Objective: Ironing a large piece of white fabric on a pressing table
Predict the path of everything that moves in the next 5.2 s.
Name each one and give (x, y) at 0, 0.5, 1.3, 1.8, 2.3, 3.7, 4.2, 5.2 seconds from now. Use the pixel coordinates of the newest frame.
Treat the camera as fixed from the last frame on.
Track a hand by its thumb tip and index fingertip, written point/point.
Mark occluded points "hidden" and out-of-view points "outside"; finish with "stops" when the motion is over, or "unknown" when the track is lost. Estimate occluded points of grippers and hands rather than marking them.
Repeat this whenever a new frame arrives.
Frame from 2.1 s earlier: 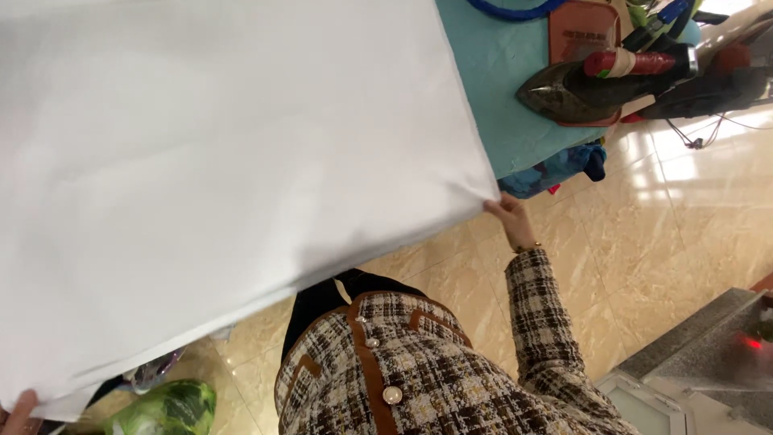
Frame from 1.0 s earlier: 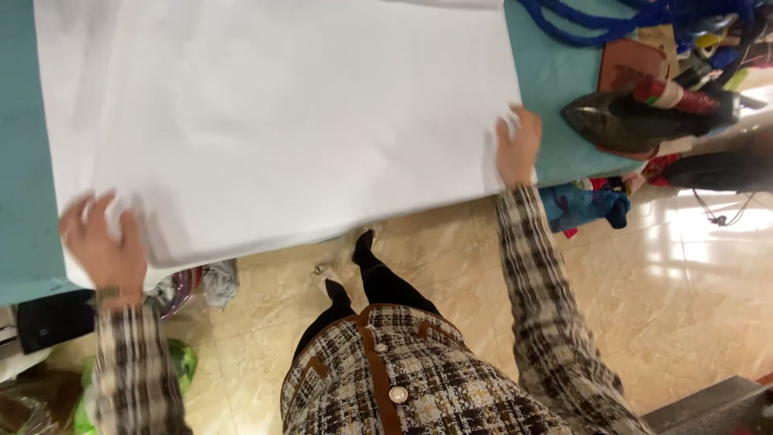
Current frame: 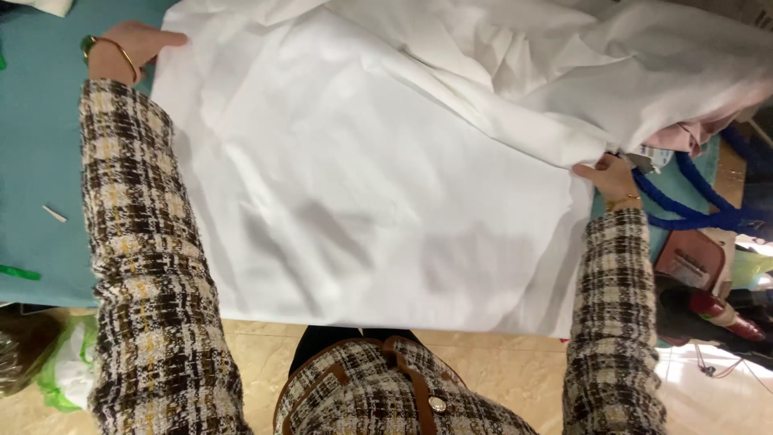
large white fabric: (374, 175) (367, 165) (401, 193) (429, 217) (400, 231) (391, 209) (408, 218) (408, 218)
steam iron with red handle and blue hose: (713, 317) (713, 317) (713, 317) (713, 317) (684, 309) (542, 323) (580, 210) (580, 224)
left hand: (184, 41)/(149, 49) outside (315, 244)/(294, 200) (427, 291)/(417, 255) (514, 358)/(526, 325) (427, 253)/(414, 216) (515, 341)/(530, 301) (503, 313)/(505, 310)
right hand: (574, 167)/(584, 165) (589, 145)/(605, 160) (564, 293)/(593, 279) (597, 303)/(633, 286) (666, 297)/(697, 290) (509, 321)/(540, 308) (553, 185)/(588, 168) (537, 206)/(578, 196)

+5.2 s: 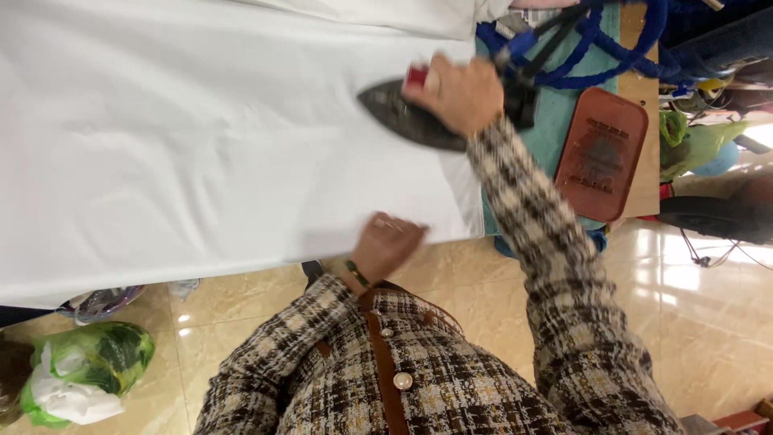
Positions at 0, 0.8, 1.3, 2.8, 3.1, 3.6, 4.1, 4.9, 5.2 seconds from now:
large white fabric: (230, 139) (212, 148) (219, 145) (203, 149) (222, 140) (231, 140) (225, 135) (206, 160) (184, 153)
steam iron with red handle and blue hose: (441, 106) (435, 77) (395, 226) (383, 94) (382, 230) (455, 106) (442, 213) (397, 203) (321, 186)
left hand: (409, 232)/(412, 229) (341, 188)/(316, 151) (52, 241)/outside (30, 178)/outside (27, 171)/outside (354, 197)/(342, 160) (360, 197)/(347, 158) (242, 202)/(205, 178) (229, 207)/(193, 182)
right hand: (399, 100)/(442, 79) (395, 46)/(439, 32) (360, 241)/(383, 205) (349, 81)/(387, 50) (343, 234)/(378, 210) (419, 82)/(462, 76) (408, 222)/(447, 203) (367, 225)/(397, 189) (281, 202)/(318, 171)

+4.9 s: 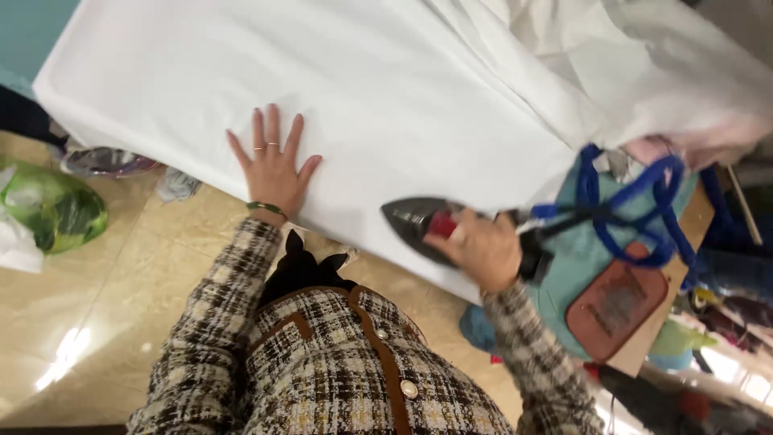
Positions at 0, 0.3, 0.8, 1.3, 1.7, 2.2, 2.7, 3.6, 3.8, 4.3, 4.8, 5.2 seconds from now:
large white fabric: (332, 103) (319, 86) (286, 52) (308, 48) (302, 41) (302, 42) (308, 44) (314, 56) (320, 58) (322, 54) (314, 61) (311, 67)
steam iron with red handle and blue hose: (459, 237) (411, 184) (428, 86) (352, 164) (428, 77) (346, 181) (455, 102) (439, 76) (410, 110) (407, 201) (484, 137) (385, 213)
left hand: (329, 155)/(312, 115) (316, 152)/(298, 112) (136, 68)/(104, 26) (227, 1)/outside outside outside outside outside outside (219, 19)/outside stops
right hand: (423, 239)/(465, 225) (367, 175)/(412, 170) (387, 41)/(437, 50) (309, 138)/(357, 136) (395, 11)/(444, 35) (311, 155)/(357, 155) (431, 49)/(477, 69) (411, 17)/(462, 25) (372, 71)/(421, 80) (378, 175)/(420, 183) (469, 83)/(501, 111) (340, 203)/(383, 201)

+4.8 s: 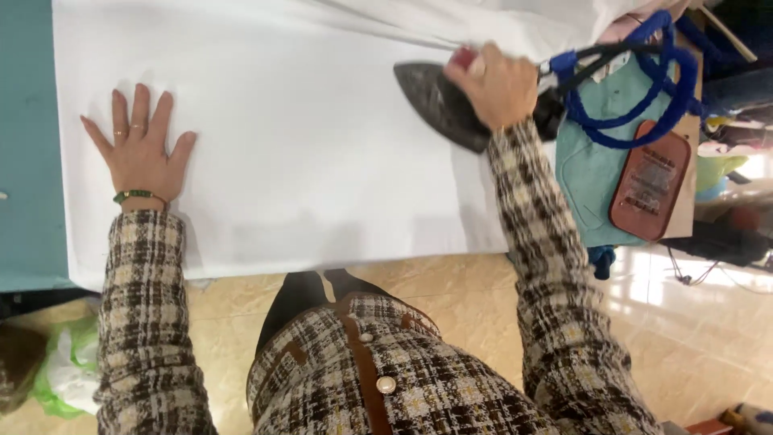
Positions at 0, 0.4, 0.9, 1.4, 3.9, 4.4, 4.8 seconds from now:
large white fabric: (308, 133) (308, 139) (277, 153) (282, 143) (282, 143) (272, 133) (266, 139)
steam iron with red handle and blue hose: (473, 103) (424, 220) (387, 70) (375, 182) (377, 152) (369, 142) (336, 50)
left hand: (193, 133)/(167, 92) (195, 135)/(170, 95) (148, 173)/(99, 131) (136, 224)/(90, 208) (310, 270)/(299, 248) (230, 217)/(182, 192) (164, 243)/(119, 232)
right hand: (442, 66)/(481, 74) (385, 234)/(419, 212) (328, 30)/(379, 29) (328, 197)/(371, 172) (719, 325)/(672, 268) (313, 136)/(349, 113) (265, 17)/outside

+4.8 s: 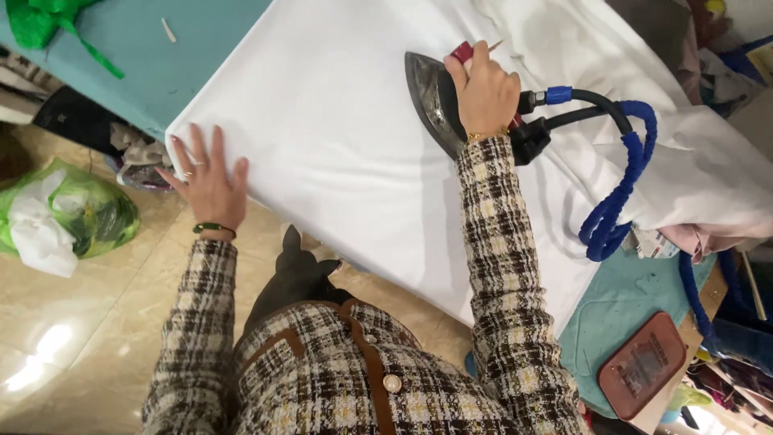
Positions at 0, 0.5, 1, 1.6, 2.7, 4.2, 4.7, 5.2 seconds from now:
large white fabric: (386, 133) (402, 143) (390, 144) (398, 109) (407, 108) (416, 129) (415, 127) (419, 143)
steam iron with red handle and blue hose: (469, 109) (389, 240) (404, 95) (292, 175) (354, 59) (411, 60) (342, 129) (413, 117)
left hand: (243, 155)/(216, 123) (185, 159)/(159, 150) (194, 178)/(191, 176) (177, 171)/(174, 179) (254, 173)/(265, 124) (203, 150)/(193, 95) (256, 144)/(249, 91) (277, 158)/(282, 109)
right hand: (443, 56)/(478, 57) (335, 249)/(368, 210) (365, 41)/(408, 44) (228, 147)/(273, 143) outside/(363, 0) outside (294, 76)/(344, 86) (376, 72)/(422, 70)

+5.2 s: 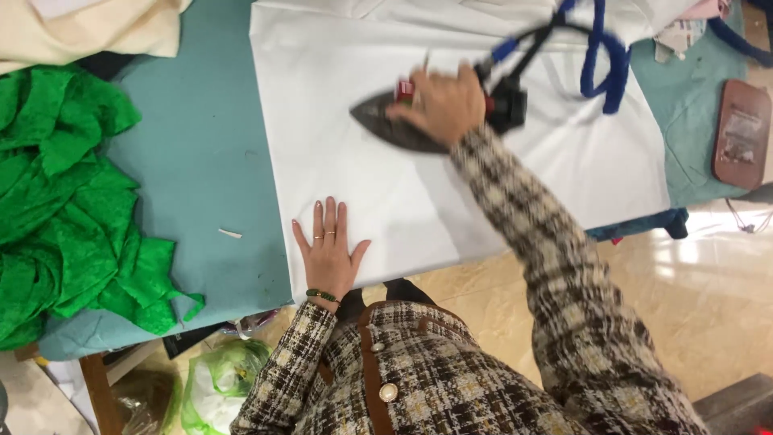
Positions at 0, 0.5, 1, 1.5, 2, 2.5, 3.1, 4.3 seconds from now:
large white fabric: (459, 133) (452, 130) (453, 143) (460, 132) (455, 134) (458, 138) (456, 139) (463, 156)
steam iron with red handle and blue hose: (432, 116) (444, 167) (475, 117) (490, 161) (537, 101) (544, 187) (579, 76) (640, 178)
left hand: (372, 238)/(344, 203) (373, 233)/(342, 200) (418, 231)/(397, 193) (419, 199)/(386, 168) (443, 193)/(410, 165) (444, 190)/(411, 166) (473, 205)/(447, 177) (488, 202)/(468, 169)
right hand: (387, 114)/(416, 79) (399, 171)/(426, 143) (429, 105)/(467, 80) (441, 167)/(473, 128) (496, 85)/(527, 73) (508, 207)/(524, 176) (541, 61)/(570, 39) (601, 180)/(622, 163)

